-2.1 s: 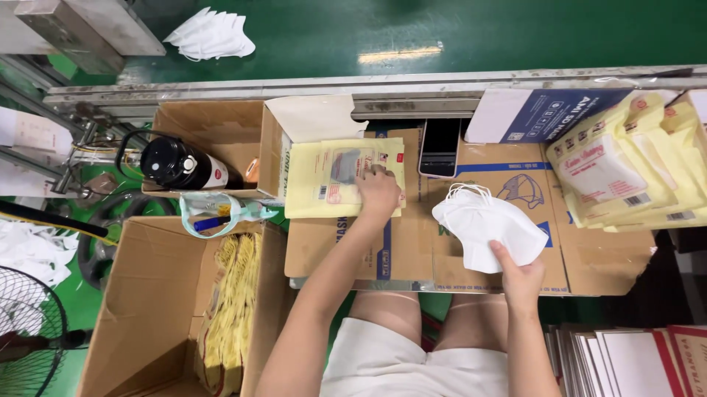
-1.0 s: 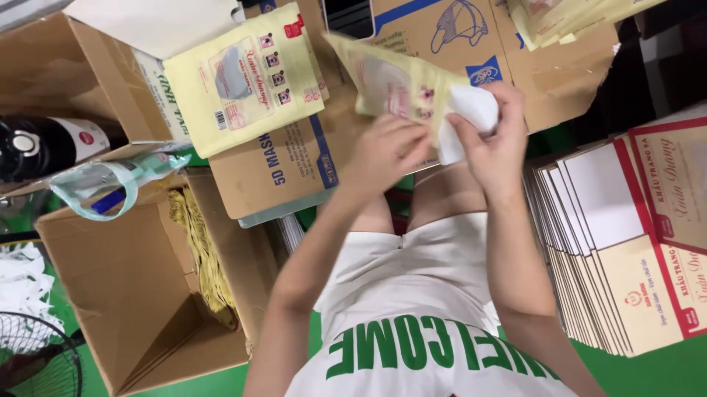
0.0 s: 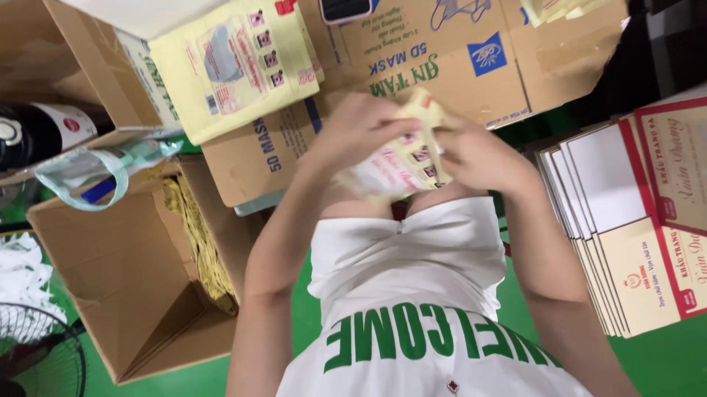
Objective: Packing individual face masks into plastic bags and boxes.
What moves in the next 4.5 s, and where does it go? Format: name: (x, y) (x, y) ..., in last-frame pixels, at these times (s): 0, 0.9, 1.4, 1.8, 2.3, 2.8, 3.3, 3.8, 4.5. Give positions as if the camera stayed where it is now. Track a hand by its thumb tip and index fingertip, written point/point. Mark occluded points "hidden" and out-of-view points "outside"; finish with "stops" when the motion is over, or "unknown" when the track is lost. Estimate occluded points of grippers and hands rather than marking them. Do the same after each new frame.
yellow plastic mask bag: (398, 154) (400, 137) (424, 62) outside outside stops
left hand: (415, 129)/(408, 129) (405, 119)/(404, 109) (374, 80)/(368, 70) (409, 117)/(398, 87) (401, 109)/(391, 80) (404, 116)/(394, 88) (404, 117)/(395, 90) (403, 115)/(394, 88) (408, 116)/(399, 88)
right hand: (439, 158)/(421, 144) (430, 136)/(433, 129) (482, 65)/(490, 21) outside (403, 85)/(402, 71) (411, 89)/(409, 81) (411, 91)/(410, 83) (410, 89)/(408, 81) (418, 92)/(417, 83)

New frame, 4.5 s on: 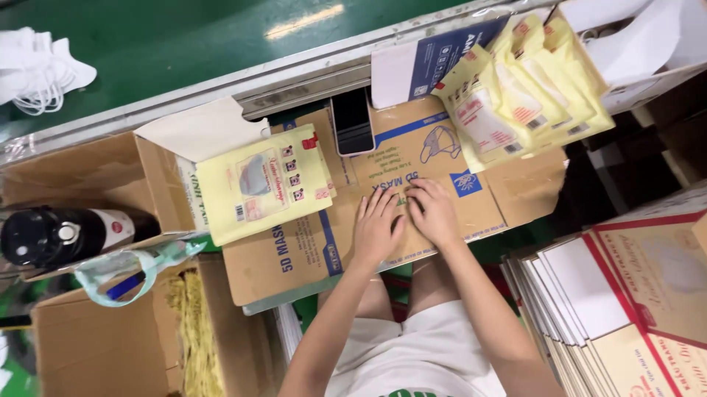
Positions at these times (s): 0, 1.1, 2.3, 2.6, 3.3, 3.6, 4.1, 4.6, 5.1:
stack of white face masks: (39, 69) (39, 69) hidden hidden (420, 184) (413, 189) (396, 190) (419, 187) (451, 177)
right hand: (410, 201)/(409, 194) (414, 200)/(415, 194) (409, 200)/(408, 195) (409, 200)/(413, 187) (422, 240)/(444, 185) (405, 240)/(432, 183) (410, 224)/(437, 181) (421, 209)/(429, 193) (455, 199)/(459, 184)

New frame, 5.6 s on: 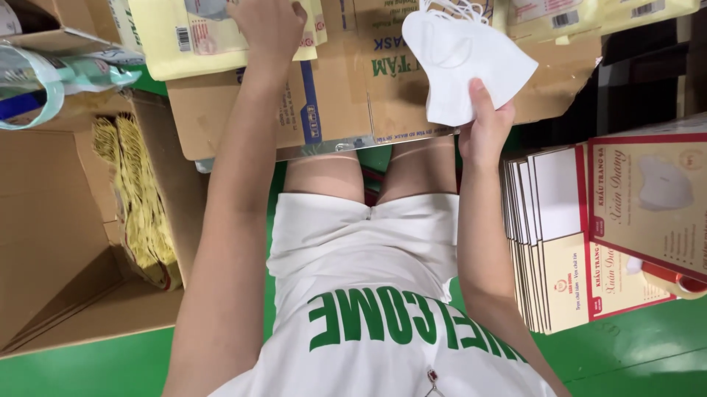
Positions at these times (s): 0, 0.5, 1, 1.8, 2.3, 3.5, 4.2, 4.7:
stack of white face masks: (466, 64) (463, 64) (445, 67) (470, 109) hidden hidden hidden hidden
yellow plastic mask bag: (221, 24) (221, 18) (367, 36) (365, 103) (403, 114) outside outside outside
bunch of filled yellow mask bags: (630, 13) (630, 13) (630, 13) (630, 13) (630, 13) outside outside outside
left hand: outside/(281, 8) (279, 3)/(275, 4) (398, 95)/(404, 73) (429, 113)/(416, 90) (438, 82)/(420, 86) outside outside outside
right hand: (477, 81)/(484, 65) (473, 85)/(486, 66) (458, 101)/(482, 75) (454, 122)/(486, 62) (462, 133)/(456, 128) outside outside outside

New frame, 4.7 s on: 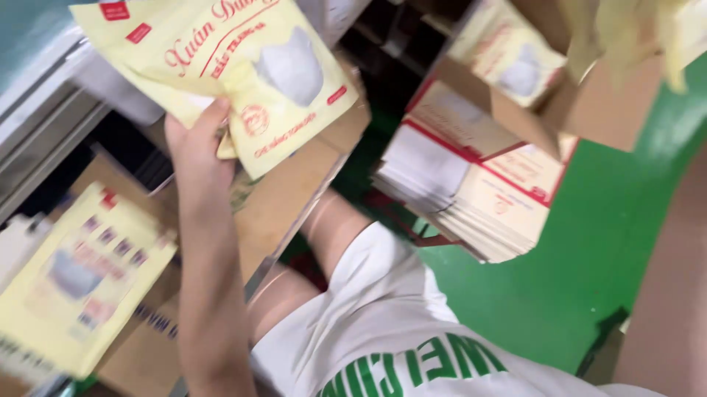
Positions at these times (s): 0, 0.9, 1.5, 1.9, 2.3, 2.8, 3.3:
yellow plastic mask bag: (226, 68) (555, 53) (507, 112) (529, 135) (533, 143) hidden hidden
red, cream and white mask box: (519, 94) (519, 94) (504, 114) (515, 136) (518, 137) (499, 147) (491, 156)
orange tape dispenser: (577, 126) (577, 126) (577, 126) (577, 126) (577, 126) (577, 126) (618, 124)
left hand: (225, 100)/(204, 72) (552, 63)/(533, 38) (509, 225)/(512, 204) (503, 200)/(467, 136) (471, 271)/(480, 192) (467, 174)/(438, 90) (437, 139)/(428, 101)
right hand: (611, 42)/(608, 15) (626, 14)/outside (497, 166)/(492, 99) (482, 176)/(470, 124) outside (573, 154)/(575, 142) (642, 130)/(636, 135)

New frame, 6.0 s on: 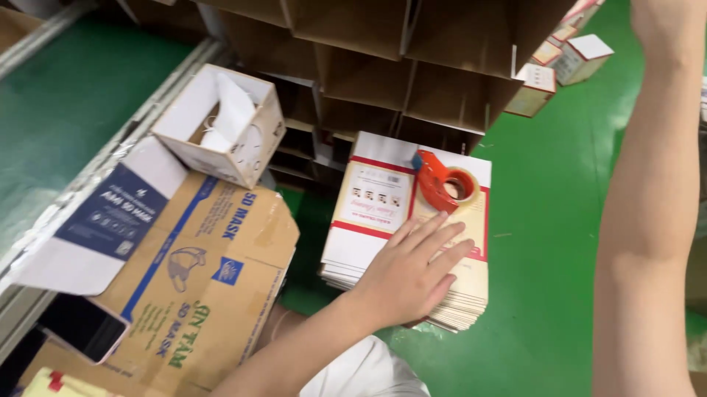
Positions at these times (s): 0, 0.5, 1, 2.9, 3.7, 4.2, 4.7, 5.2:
red, cream and white mask box: hidden hidden (455, 202) (414, 220) stops
stack of white face masks: hidden hidden hidden hidden (208, 376) (212, 385) (282, 286) (202, 356)
left hand: (452, 283)/(470, 245) (421, 307)/(436, 270) (520, 315)/(557, 292) unknown

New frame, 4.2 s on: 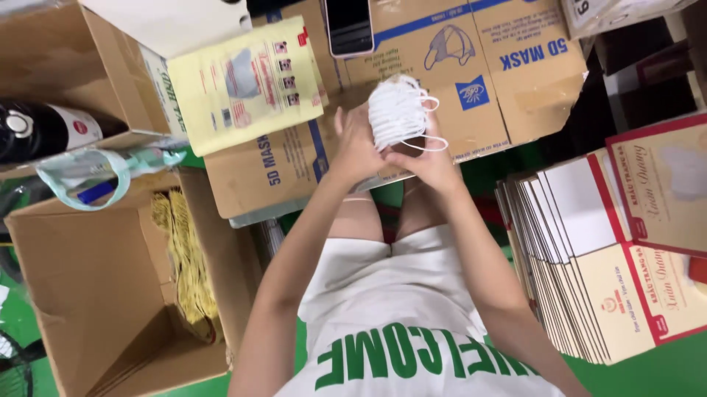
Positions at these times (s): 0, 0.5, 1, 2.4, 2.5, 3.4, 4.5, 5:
stack of white face masks: (398, 112) (528, 96) (412, 84) (418, 91) (427, 90) (423, 99) (467, 115) hidden
yellow plastic mask bag: (245, 85) (245, 85) (245, 85) (245, 85) (244, 78) (242, 80) (385, 140) (384, 157)
left hand: (397, 136)/(376, 87) (388, 174)/(400, 164) (429, 200)/(436, 183) (342, 103)/(337, 98) (307, 76)/(298, 67) (296, 78)/(282, 55) (405, 146)/(398, 124) (415, 137)/(399, 127)
right hand: (393, 147)/(425, 83) (489, 110)/(477, 113) (446, 102)/(445, 82) (433, 112)/(441, 96) (437, 108)/(444, 98) (434, 131)/(426, 114) (452, 137)/(463, 90) (436, 150)/(425, 136)

